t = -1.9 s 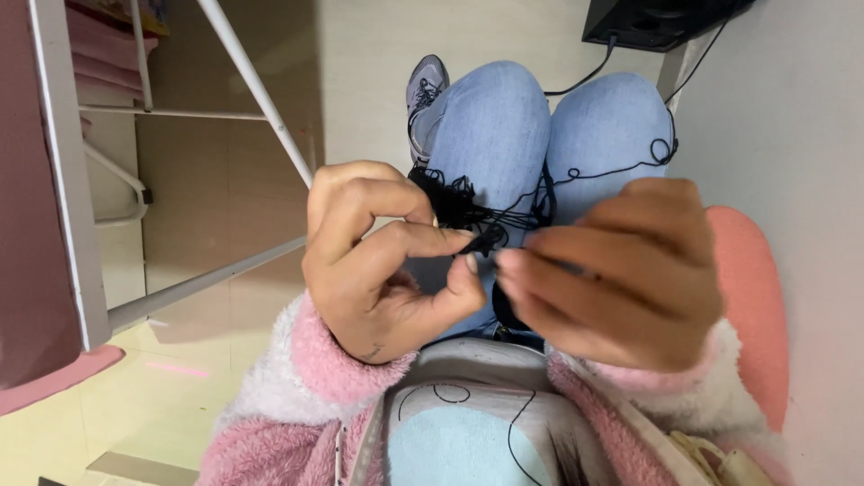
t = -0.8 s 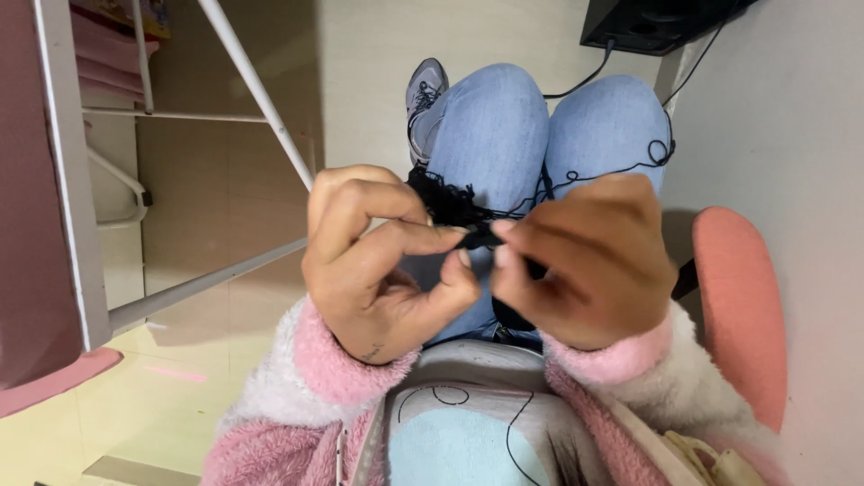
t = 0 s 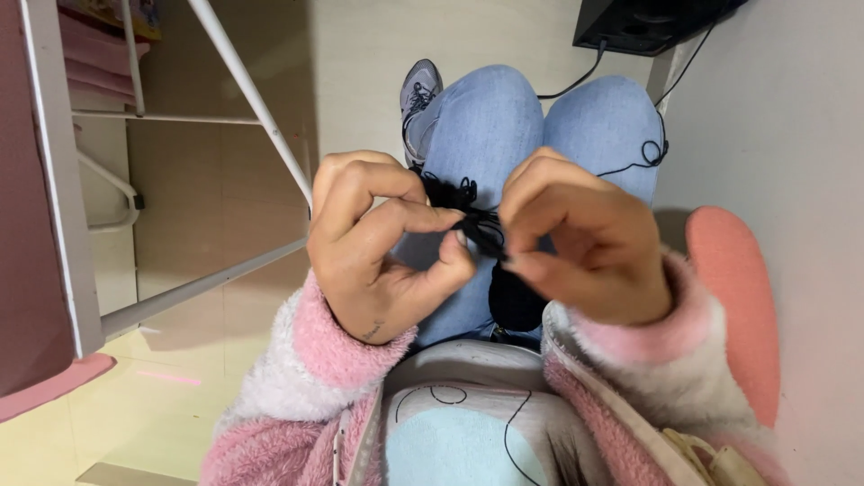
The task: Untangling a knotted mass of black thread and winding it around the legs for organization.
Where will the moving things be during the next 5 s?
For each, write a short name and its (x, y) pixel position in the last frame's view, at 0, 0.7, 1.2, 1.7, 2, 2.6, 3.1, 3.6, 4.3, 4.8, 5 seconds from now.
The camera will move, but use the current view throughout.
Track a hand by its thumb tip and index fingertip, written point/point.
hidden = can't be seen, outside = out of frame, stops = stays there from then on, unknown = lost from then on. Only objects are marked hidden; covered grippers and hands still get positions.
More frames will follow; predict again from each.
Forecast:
tangled black thread: (470, 213) (477, 214) (476, 215) (491, 214) (487, 209) (478, 209) (456, 240) (478, 243) (460, 220) stops
left hand: (462, 219)/(450, 222) (473, 233)/(463, 224) (490, 235)/(484, 197) (482, 231)/(479, 229) (472, 221)/(471, 211) (386, 246)/(372, 259) (463, 317)/(465, 292) (498, 307)/(482, 285) (486, 284)/(464, 259) (467, 254)/(449, 249) (460, 244)/(450, 239)
right hand: (515, 260)/(519, 259) (538, 192)/(510, 213) (537, 200)/(513, 221) (572, 171)/(550, 207) (586, 178)/(553, 218) (544, 249)/(582, 246) (527, 302)/(563, 304) (535, 299)/(567, 299) (501, 242)/(500, 247) (526, 243)/(524, 239) (513, 240)/(507, 229)

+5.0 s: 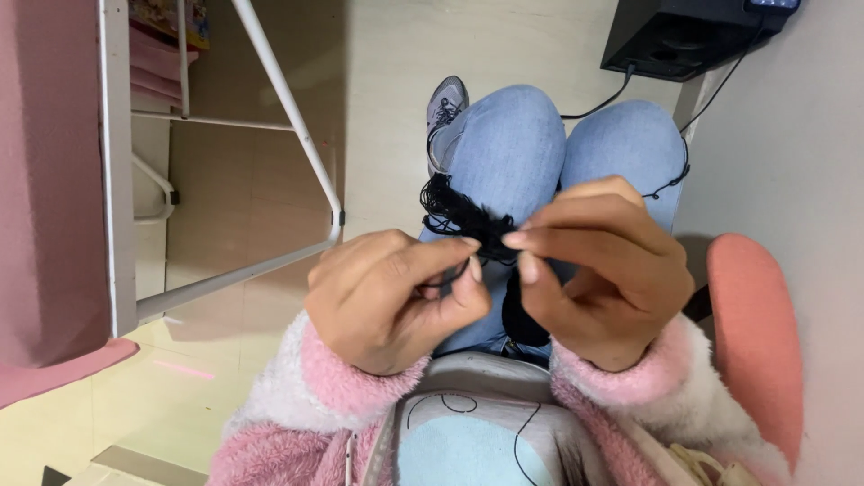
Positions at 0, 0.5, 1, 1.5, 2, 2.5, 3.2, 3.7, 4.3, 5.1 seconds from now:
tangled black thread: (479, 227) (486, 222) (494, 201) (512, 198) (516, 188) (543, 212) (545, 192) (544, 206) (539, 206) (524, 179)
left hand: (474, 251)/(465, 245) (477, 244)/(473, 238) (479, 211)/(476, 204) (513, 207)/(506, 207) (496, 186)/(491, 191) (542, 208)/(544, 201) (531, 203)/(533, 206) (549, 217)/(552, 209) (539, 214)/(541, 203) (503, 181)/(506, 187)
right hand: (524, 250)/(520, 239) (557, 250)/(537, 247) (553, 217)/(549, 232) (554, 185)/(547, 221) (540, 191)/(537, 212) (568, 182)/(547, 197) (647, 172)/(617, 164) (548, 228)/(552, 181) (559, 216)/(561, 197) (656, 149)/(655, 152)

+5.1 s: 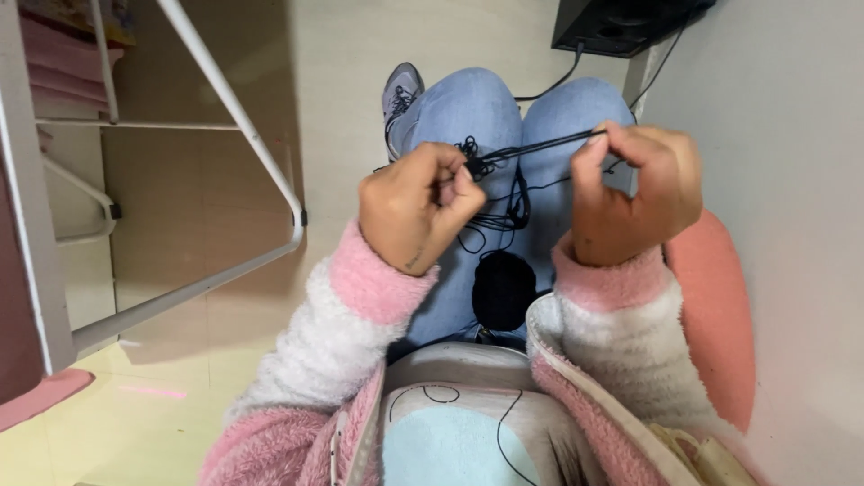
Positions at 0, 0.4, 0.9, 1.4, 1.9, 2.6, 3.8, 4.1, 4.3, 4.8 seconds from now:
tangled black thread: (481, 165) (486, 176) (482, 171) (466, 168) (466, 166) (491, 185) (475, 183) (448, 176) (439, 167) (497, 180)
left hand: (460, 168)/(463, 174) (471, 183)/(471, 186) (467, 182)/(470, 191) (439, 165)/(439, 171) (430, 161)/(436, 163) (444, 154)/(444, 154) (418, 170)/(433, 165) (271, 156)/(273, 150) (306, 168)/(307, 153) (464, 208)/(470, 149)
right hand: (607, 126)/(606, 129) (552, 158)/(514, 138) (488, 192)/(493, 175) (491, 179)/(499, 185) (534, 168)/(542, 184) (590, 147)/(586, 153) (504, 160)/(498, 183) (599, 116)/(590, 115) (590, 116)/(582, 113) (608, 137)/(589, 138)

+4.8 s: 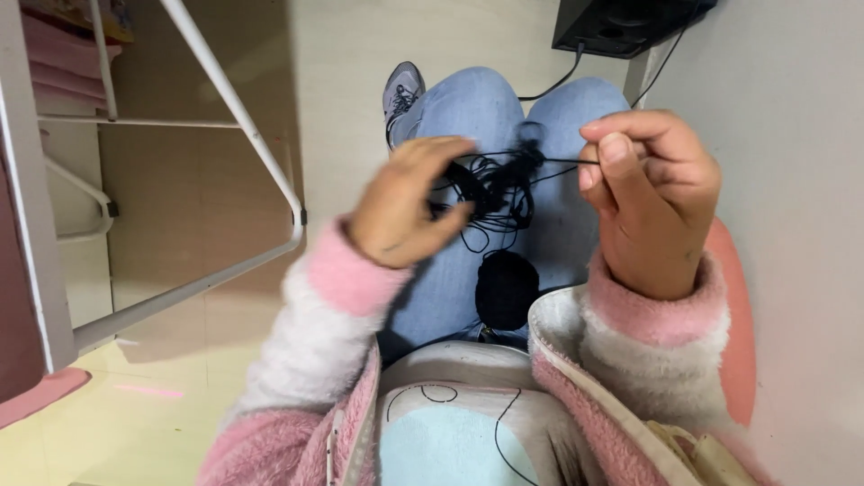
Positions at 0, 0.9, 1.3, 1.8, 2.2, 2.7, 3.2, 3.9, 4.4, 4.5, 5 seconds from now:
left hand: (467, 206)/(474, 147) (510, 198)/(503, 157) (512, 195)/(501, 191) (495, 189)/(476, 193) (493, 192)/(476, 159) (481, 184)/(454, 171) (488, 199)/(473, 168) (489, 196)/(488, 189) (469, 185)/(473, 179) (457, 179)/(456, 173) (494, 174)/(495, 171)
right hand: (615, 135)/(595, 136) (534, 182)/(522, 175) (532, 188)/(519, 190) (530, 181)/(519, 190) (533, 171)/(520, 180) (558, 158)/(538, 170) (525, 186)/(512, 179) (520, 188)/(503, 187) (518, 184)/(515, 194) (528, 190)/(528, 188) (530, 185)/(531, 189)

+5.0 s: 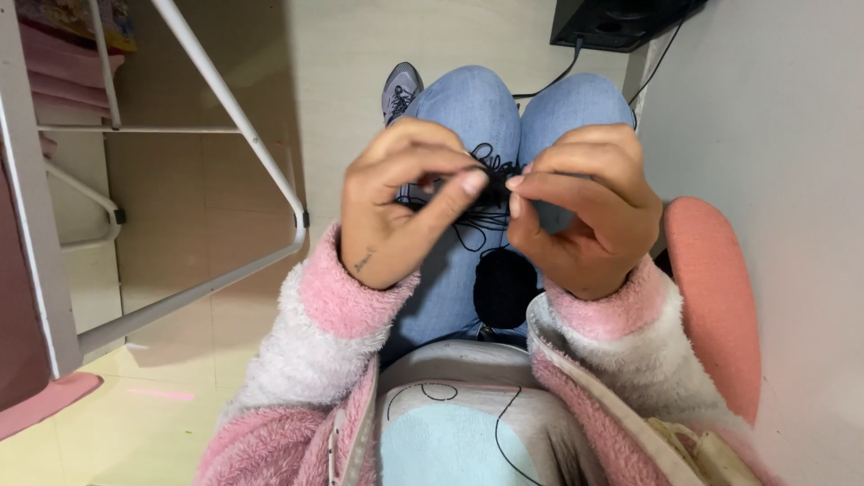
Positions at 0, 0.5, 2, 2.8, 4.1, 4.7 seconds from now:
tangled black thread: (489, 184) (454, 160) (490, 187) (475, 190) (480, 191) (495, 204)
left hand: (481, 175)/(481, 172) (436, 150)/(434, 160) (467, 187)/(482, 157) (469, 166)/(458, 175) (466, 174)/(453, 190) (475, 211)/(474, 151)
right hand: (516, 184)/(517, 189) (491, 194)/(489, 153) (498, 169)/(509, 173) (512, 191)/(519, 180) (515, 203)/(511, 213) (520, 167)/(510, 157)

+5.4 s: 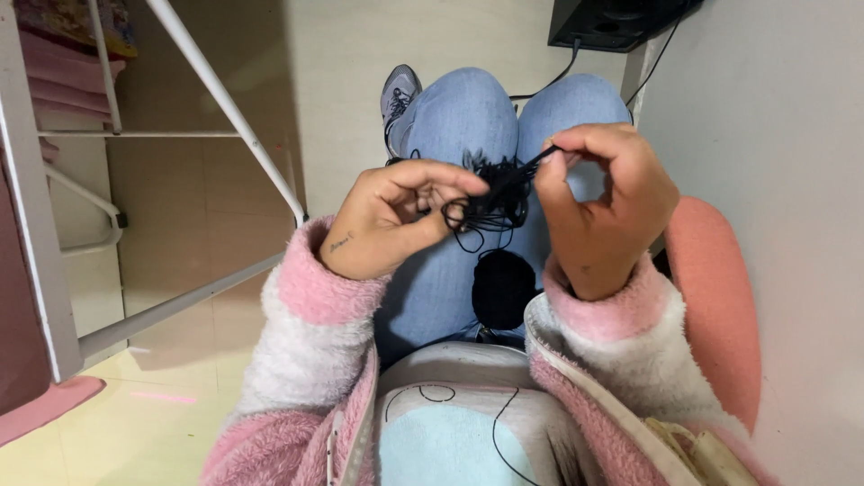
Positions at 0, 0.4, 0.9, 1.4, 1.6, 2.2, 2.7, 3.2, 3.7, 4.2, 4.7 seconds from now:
tangled black thread: (494, 192) (503, 187) (488, 192) (505, 193) (512, 179) (521, 171) (503, 192) (505, 197) (487, 196) (480, 191) (474, 195)
left hand: (465, 214)/(482, 185) (496, 202)/(499, 185) (450, 180)/(458, 204) (429, 149)/(396, 188) (462, 172)/(446, 150) (349, 164)/(354, 152) (450, 171)/(433, 118) (478, 191)/(479, 185) (481, 189)/(476, 187) (464, 187)/(452, 191) (463, 192)/(447, 188)
right hand: (562, 147)/(560, 144) (526, 171)/(531, 136) (540, 169)/(532, 149) (589, 180)/(572, 189) (567, 163)/(544, 152) (609, 138)/(596, 160) (548, 177)/(520, 186) (553, 170)/(541, 179) (500, 192)/(500, 192) (488, 201)/(498, 183) (491, 195)/(498, 194)

